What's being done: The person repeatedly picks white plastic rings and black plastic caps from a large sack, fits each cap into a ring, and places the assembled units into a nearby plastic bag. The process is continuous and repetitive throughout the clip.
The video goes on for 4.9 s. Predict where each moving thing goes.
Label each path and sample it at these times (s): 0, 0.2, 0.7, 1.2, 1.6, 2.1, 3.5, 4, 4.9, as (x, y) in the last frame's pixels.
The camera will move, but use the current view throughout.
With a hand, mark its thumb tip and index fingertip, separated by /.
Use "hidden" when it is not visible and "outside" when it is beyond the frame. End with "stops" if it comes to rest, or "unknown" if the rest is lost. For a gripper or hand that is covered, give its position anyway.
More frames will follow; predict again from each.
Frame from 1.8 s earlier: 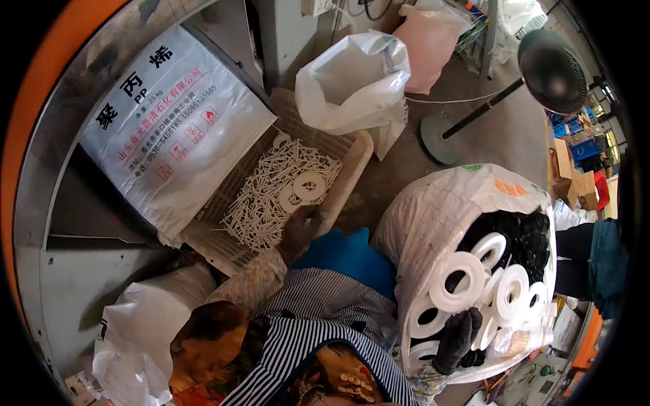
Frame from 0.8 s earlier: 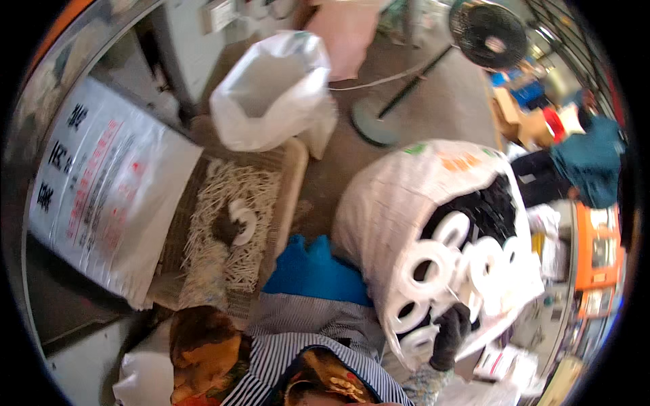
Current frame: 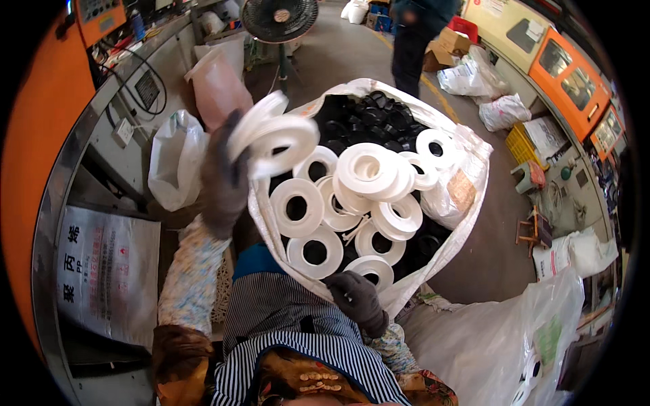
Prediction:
white plastic ring: (257, 123) (341, 111) (330, 124) stops
white plastic ring: (279, 146) (359, 131) (348, 148) stops
white plastic ring: (296, 207) (296, 207) (296, 207) (296, 207) (296, 207) (296, 207) (316, 258) (316, 261) hidden
left hand: (242, 150)/(231, 121) (335, 142)/(357, 124) (321, 209)/(328, 189) (318, 231)/(326, 213) (305, 231)/(311, 215) (309, 238)/(308, 214) (323, 286)/(312, 247) (319, 287)/(317, 252) (300, 245)/(296, 219)
right hand: (334, 288)/(332, 279) (366, 303)/(367, 295) (447, 308)/(453, 298) (426, 305)/(431, 292) (419, 306)/(424, 291) (439, 323)/(449, 302) (332, 261)/(329, 234) (331, 288)/(328, 245) (510, 323)/(519, 281)

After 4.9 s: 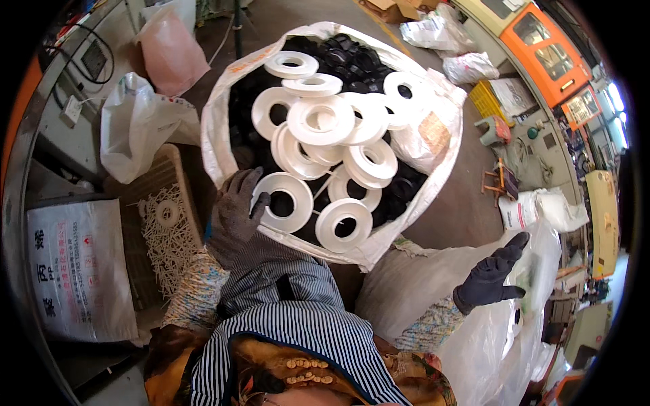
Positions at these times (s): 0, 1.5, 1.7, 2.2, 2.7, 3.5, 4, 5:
white plastic ring: (281, 203) (303, 202) (304, 203) (303, 209) (482, 235) hidden hidden hidden
white plastic ring: (321, 120) (321, 120) (321, 120) (321, 120) (321, 120) (283, 178) (302, 199) (349, 211)
black plastic cap: hidden (313, 219) (313, 219) (310, 218) (488, 234) hidden hidden hidden
black plastic cap: hidden hidden hidden hidden hidden (409, 174) (314, 205) (346, 211)
left hand: (266, 195)/(258, 167) (297, 218)/(301, 183) (300, 223)/(306, 186) (297, 225)/(306, 192) (294, 223)/(295, 187) (259, 170)/(278, 161) (297, 225)/(292, 184) (326, 250)/(327, 210)
right hand: (494, 269)/(500, 228) (312, 240)/(311, 195) (313, 237)/(309, 197) (304, 239)/(310, 190) (441, 241)/(443, 207) (393, 189)/(401, 183) (311, 229)/(314, 187) (360, 226)/(358, 199)

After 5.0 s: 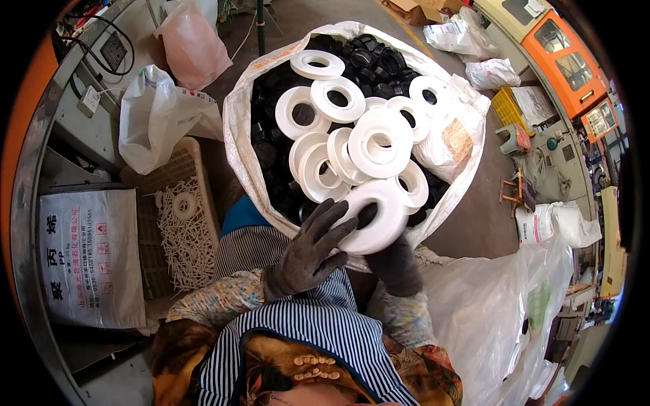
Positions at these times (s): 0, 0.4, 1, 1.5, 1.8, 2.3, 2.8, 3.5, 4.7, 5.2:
white plastic ring: (371, 216) (565, 323) hidden hidden hidden hidden hidden hidden hidden hidden
white plastic ring: (325, 171) (325, 171) (323, 171) (335, 181) (304, 168) (260, 179) (292, 196) (302, 214) hidden hidden
white plastic ring: (313, 158) (313, 158) (313, 158) (313, 158) (313, 158) (313, 158) (313, 158) (313, 158) (290, 158) (303, 187)
black plastic cap: (367, 215) (565, 324) hidden hidden hidden hidden hidden hidden hidden hidden
black plastic cap: hidden hidden hidden hidden hidden hidden hidden hidden (329, 198) (311, 187)
left hand: (344, 254)/(349, 213) (310, 183)/(294, 151) (311, 171)/(293, 143) (294, 175)/(291, 158) (273, 180)/(278, 165) (258, 196)/(256, 171) (292, 212)/(296, 184) (305, 234)/(308, 197) (290, 150)/(282, 136) (283, 186)/(284, 165)
right hand: (380, 232)/(379, 203) (385, 212)/(384, 196) (339, 197)/(343, 179) (308, 196)/(330, 171) (301, 218)/(304, 198) (317, 224)/(309, 209) (312, 222)/(319, 211) (319, 234)/(321, 208) (337, 227)/(335, 216) (306, 205)/(316, 190)

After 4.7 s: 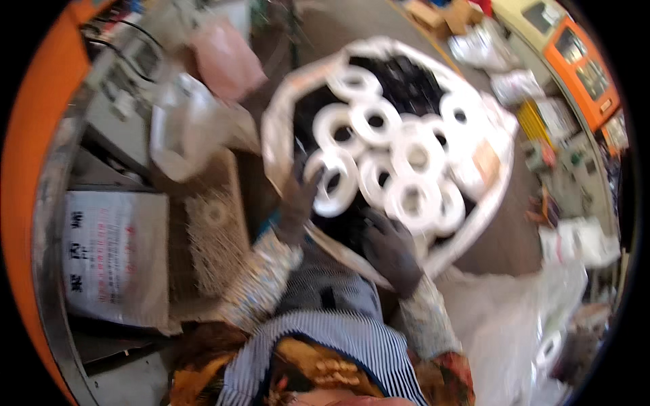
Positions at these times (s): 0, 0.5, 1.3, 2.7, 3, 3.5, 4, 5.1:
white plastic ring: (330, 182) (336, 210) (351, 222) hidden hidden hidden hidden hidden
white plastic ring: (412, 201) (412, 201) (412, 201) (389, 201) (302, 181) (309, 210) (337, 226) (358, 225)
black plastic cap: (364, 221) (349, 210) (361, 230) hidden hidden hidden hidden hidden
black plastic cap: hidden hidden hidden hidden (355, 230) (364, 216) (349, 232) (364, 241)
left hand: (329, 174)/(322, 160) (322, 208)/(323, 188) (347, 234)/(353, 198) (374, 223)/(390, 198) (302, 196)/(285, 164) (300, 209)/(305, 198) (339, 243)/(340, 202) (355, 250)/(357, 210)
right hand: (370, 249)/(369, 238) (343, 227)/(353, 214) (346, 248)/(365, 214) (395, 255)/(395, 236) (352, 243)/(347, 232) (370, 216)/(368, 198) (342, 253)/(356, 200) (356, 246)/(363, 218)

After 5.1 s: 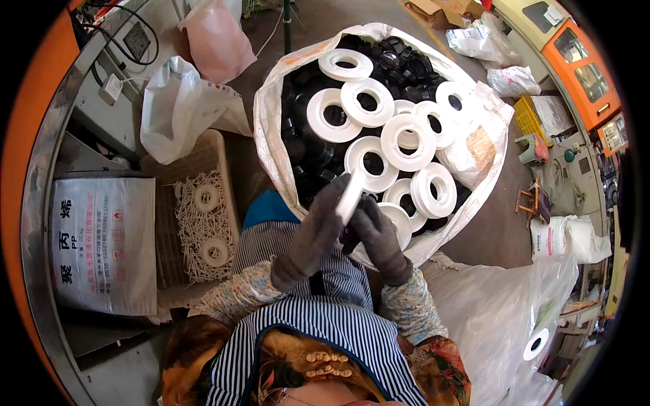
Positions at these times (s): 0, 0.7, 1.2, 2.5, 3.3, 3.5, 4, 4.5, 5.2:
white plastic ring: (334, 115) (336, 111) (329, 169) (391, 203) hidden hidden hidden hidden hidden
white plastic ring: (372, 163) (372, 163) (372, 163) (372, 163) (323, 173) (270, 169) (284, 173) (319, 181) (340, 192)
black plastic cap: hidden (322, 150) (348, 170) (394, 207) hidden hidden hidden hidden hidden
black plastic cap: hidden hidden hidden hidden hidden hidden (326, 159) (337, 183) (353, 197)
left hand: (347, 227)/(349, 185) (319, 124)/(338, 116) (326, 185)/(315, 141) (362, 238)/(361, 189) (313, 180)/(311, 161) (276, 189)/(265, 165) (285, 191)/(284, 166) (320, 202)/(317, 166) (332, 213)/(334, 169)
right hand: (348, 223)/(354, 193) (333, 168)/(322, 156) (366, 167)/(367, 151) (414, 207)/(413, 191) (332, 196)/(339, 162) (335, 157)/(346, 148) (324, 181)/(328, 163) (330, 206)/(339, 196) (335, 219)/(360, 172)

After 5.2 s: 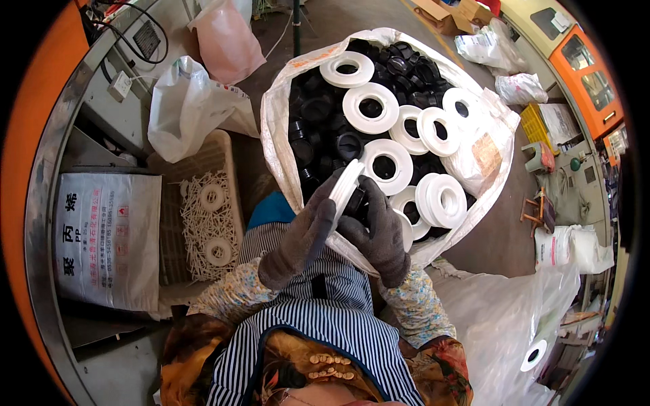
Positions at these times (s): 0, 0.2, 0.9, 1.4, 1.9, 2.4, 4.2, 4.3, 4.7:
white plastic ring: (370, 108) (370, 108) (370, 108) (370, 108) (370, 108) (370, 108) (343, 119) (347, 150) (350, 185)
white plastic ring: (343, 196) (362, 204) hidden hidden hidden hidden hidden hidden hidden
white plastic ring: (385, 166) (385, 166) (385, 166) (386, 167) (358, 176) (358, 194) hidden hidden hidden
black plastic cap: hidden hidden hidden (432, 170) (364, 184) (364, 201) hidden hidden hidden
black plastic cap: hidden hidden hidden hidden hidden hidden (403, 160) (392, 162) (363, 190)
left hand: (335, 217)/(339, 172) (345, 229)/(357, 189) (330, 172)/(324, 139) (379, 198)/(400, 175) (347, 185)/(352, 156) (353, 202)/(368, 169) (340, 130)/(333, 104) (343, 161)/(345, 132) (351, 211)/(356, 170)
right hand: (338, 222)/(364, 177) (345, 235)/(361, 197) (380, 169)/(372, 150) (421, 176)/(440, 155) (353, 205)/(378, 161) (355, 221)/(374, 174) (413, 154)/(414, 141) (404, 160)/(402, 145) (370, 189)/(365, 159)

